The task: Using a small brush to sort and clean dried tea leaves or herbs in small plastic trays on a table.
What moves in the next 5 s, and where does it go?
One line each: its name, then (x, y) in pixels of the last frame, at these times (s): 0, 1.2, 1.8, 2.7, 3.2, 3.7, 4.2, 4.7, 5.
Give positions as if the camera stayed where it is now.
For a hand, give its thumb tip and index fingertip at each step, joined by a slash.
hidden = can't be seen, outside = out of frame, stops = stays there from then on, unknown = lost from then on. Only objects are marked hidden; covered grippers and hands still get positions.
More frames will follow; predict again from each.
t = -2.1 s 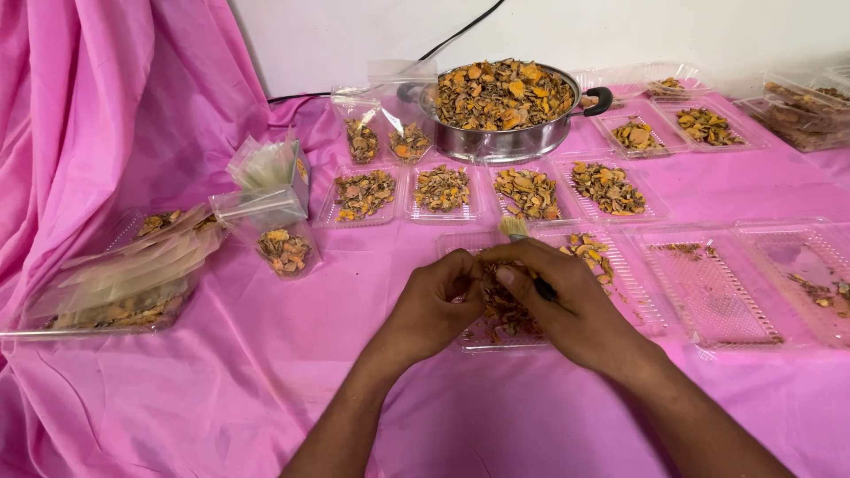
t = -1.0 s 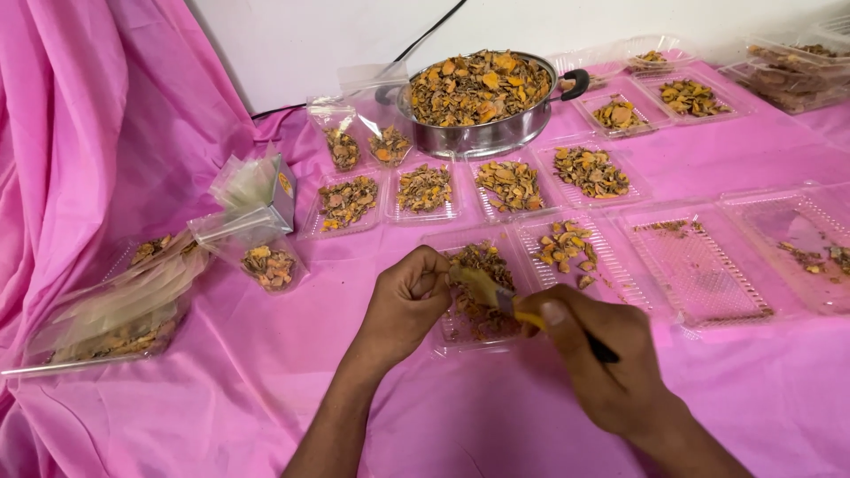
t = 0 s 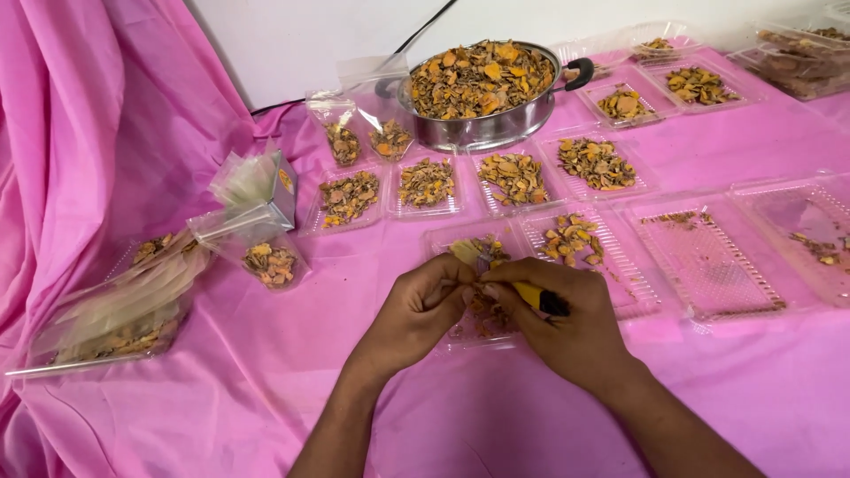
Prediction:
small paintbrush with yellow and black handle: (518, 284) (570, 293) (578, 203) (475, 205) (505, 221) (506, 240) (536, 254) (560, 273) (556, 281)
dried orange-brown herb slice: (477, 284) (452, 263) hidden hidden hidden hidden hidden hidden hidden
dried orange-brown herb slice: hidden hidden hidden hidden (462, 256) (464, 269) (473, 221) (460, 242) (463, 247)
left hand: (468, 297)/(480, 287) (443, 290)/(440, 287) (444, 277)/(450, 266) (439, 276)/(444, 274) (458, 271)/(468, 266) (464, 288)/(464, 282) (472, 235)/(459, 242) (456, 254)/(458, 255) (461, 258)/(460, 261)
right hand: (492, 283)/(482, 278) (560, 301)/(538, 283) (552, 226)/(545, 207) (479, 257)/(466, 257) (471, 271)/(464, 265) (473, 277)/(460, 269) (531, 246)/(509, 227) (548, 272)/(542, 250) (547, 284)/(535, 267)

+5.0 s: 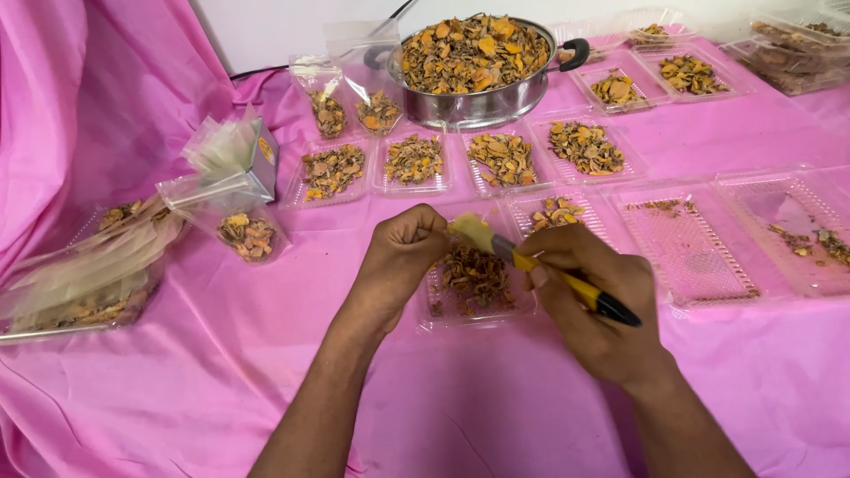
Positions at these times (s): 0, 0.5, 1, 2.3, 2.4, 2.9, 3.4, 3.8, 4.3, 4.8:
small paintbrush with yellow and black handle: (545, 270) (525, 289) (530, 242) (545, 288) (549, 250) (585, 192) (477, 240) (473, 243) (527, 237) (527, 241)
left hand: (447, 243)/(446, 246) (441, 249)/(437, 252) (446, 258)/(444, 261) (447, 244)/(442, 243) (445, 249)/(447, 247) (446, 241)/(456, 238) (438, 238)/(448, 241) (439, 239)/(449, 243) (459, 251)/(471, 248) (463, 258)/(472, 253)
right hand: (536, 273)/(524, 254) (518, 291)/(503, 284) (526, 259)/(498, 243) (543, 280)/(519, 266) (534, 256)/(512, 234) (551, 210)/(550, 199) (469, 304)/(469, 290) (467, 304)/(465, 292) (482, 254)/(473, 246) (485, 265)/(478, 254)

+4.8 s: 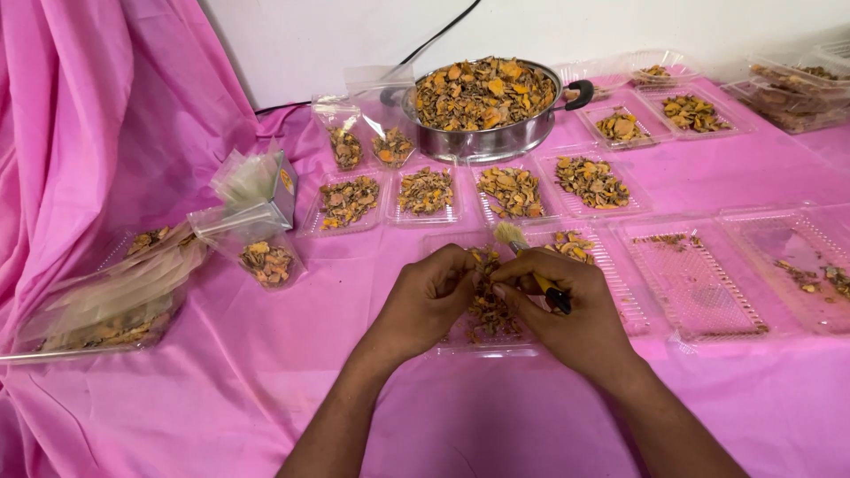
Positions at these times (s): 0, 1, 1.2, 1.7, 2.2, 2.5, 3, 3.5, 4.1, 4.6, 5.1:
small paintbrush with yellow and black handle: (535, 268) (546, 269) (537, 275) (542, 279) (538, 274) (538, 271) (543, 303) (562, 305) (576, 310) (563, 306) (575, 275)
dried orange-brown herb slice: (483, 278) (488, 283) (489, 280) (492, 285) (489, 282) (487, 271) hidden hidden (471, 265) (464, 263) (473, 268)
left hand: (474, 283)/(482, 278) (483, 295)/(492, 292) (484, 295)/(491, 292) (484, 289)/(491, 289) (482, 287)/(492, 282) (476, 287)/(492, 279) (463, 271)/(466, 280) (462, 266)/(459, 279) (464, 267)/(470, 276) (462, 270)/(474, 274) (468, 272)/(468, 285)
right hand: (495, 290)/(488, 280) (510, 289)/(494, 280) (497, 288)/(489, 264) (504, 287)/(493, 275) (503, 292)/(491, 281) (506, 278)/(487, 269) (545, 309)/(525, 294) (567, 303)/(546, 293) (583, 307)/(558, 302) (568, 313)/(543, 301) (571, 275)/(547, 262)

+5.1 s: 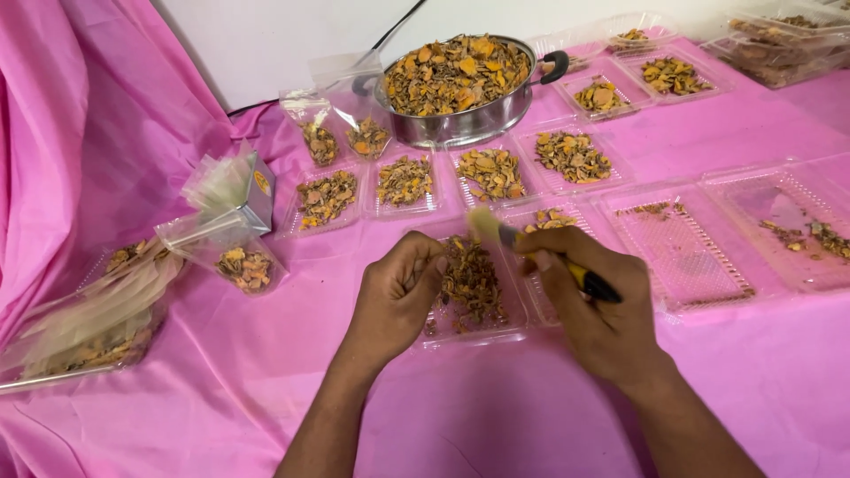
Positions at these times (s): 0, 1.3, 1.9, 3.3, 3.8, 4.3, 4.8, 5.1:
small paintbrush with yellow and black handle: (547, 256) (537, 272) (587, 203) (497, 244) (495, 254) (518, 250) (516, 293) (515, 297)
dried orange-brown herb slice: (448, 258) (429, 250) hidden hidden hidden hidden hidden hidden
dried orange-brown herb slice: hidden hidden hidden (455, 260) (450, 259) (437, 251) stops
left hand: (443, 262)/(444, 275) (420, 246)/(429, 261) (424, 261)/(433, 264) (445, 266)/(457, 265) (446, 266)/(455, 269) (440, 254)/(428, 274) (431, 253)/(419, 271) (434, 255)/(427, 272)
right hand: (543, 257)/(518, 246) (531, 279)/(509, 272) (558, 213)/(555, 198) (466, 266)/(456, 266) (464, 266)/(454, 270) (528, 266)/(496, 217) (544, 328)/(505, 282) (537, 324)/(504, 290)

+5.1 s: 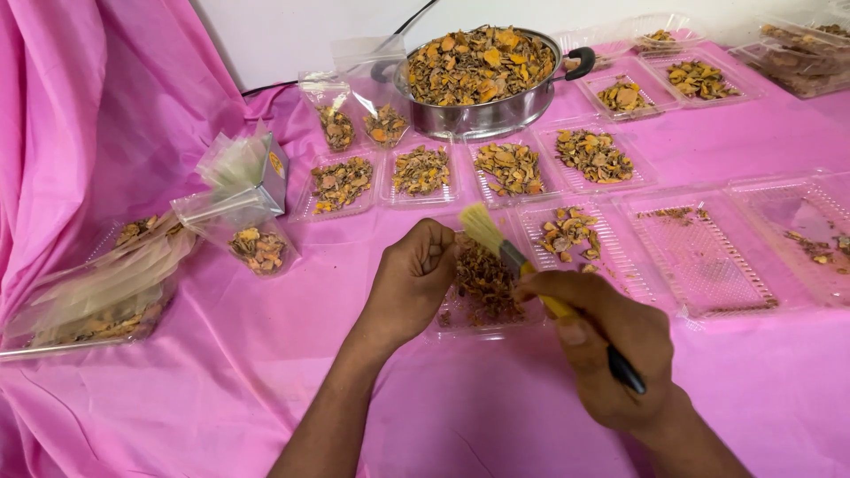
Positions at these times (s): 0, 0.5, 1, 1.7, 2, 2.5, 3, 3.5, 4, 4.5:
small paintbrush with yellow and black handle: (549, 293) (545, 307) (541, 249) (550, 262) (549, 265) (541, 268) (542, 275) (605, 279) (544, 327) (636, 270)
dried orange-brown herb slice: (460, 240) (460, 243) (469, 239) (492, 271) (503, 277) (500, 274) (494, 276) (469, 258) (464, 249) (490, 239)
left hand: (458, 247)/(450, 263) (451, 252)/(445, 265) (463, 250)/(464, 257) (481, 268)/(490, 259) (494, 281)/(505, 280) (492, 281)/(504, 284) (483, 286)/(485, 291) (462, 266)/(464, 273) (465, 247)/(468, 263) (479, 251)/(496, 241)
right hand: (573, 322)/(534, 286) (548, 305)/(528, 316) (525, 286)/(511, 261) (523, 269)/(522, 256) (521, 269)/(518, 260) (513, 273)/(511, 265) (510, 274)/(509, 270) (609, 283)/(590, 254) (532, 327)/(521, 310) (637, 261)/(623, 249)

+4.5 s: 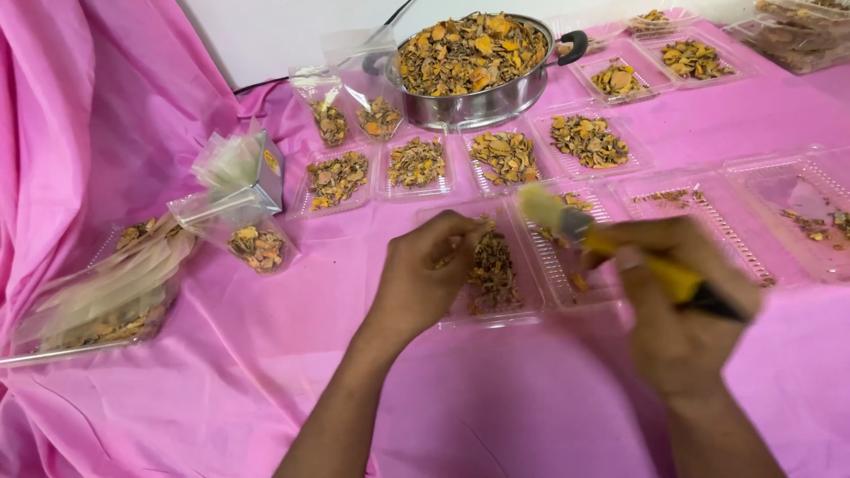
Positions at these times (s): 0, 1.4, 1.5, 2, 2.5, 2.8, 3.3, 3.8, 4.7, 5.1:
small paintbrush with yellow and black handle: (624, 252) (495, 210) (511, 209) (526, 232) (519, 229) (521, 222) (506, 230) (522, 231) (529, 254) (524, 250)
left hand: (472, 240)/(488, 230) (444, 233)/(449, 242) (446, 234)/(452, 241) (465, 247)/(480, 243) (464, 248)/(475, 247) (452, 252)/(454, 255) (456, 250)/(459, 257) (468, 266)/(482, 256) (468, 256)/(477, 257) (469, 257)/(486, 255)
right hand: (625, 244)/(611, 232) (470, 246)/(459, 240) (473, 234)/(460, 227) (484, 237)/(470, 232) (479, 243)/(469, 236) (508, 274)/(488, 268) (488, 275)/(477, 269) (481, 250)/(476, 248) (490, 274)/(485, 254) (479, 267)/(478, 259)

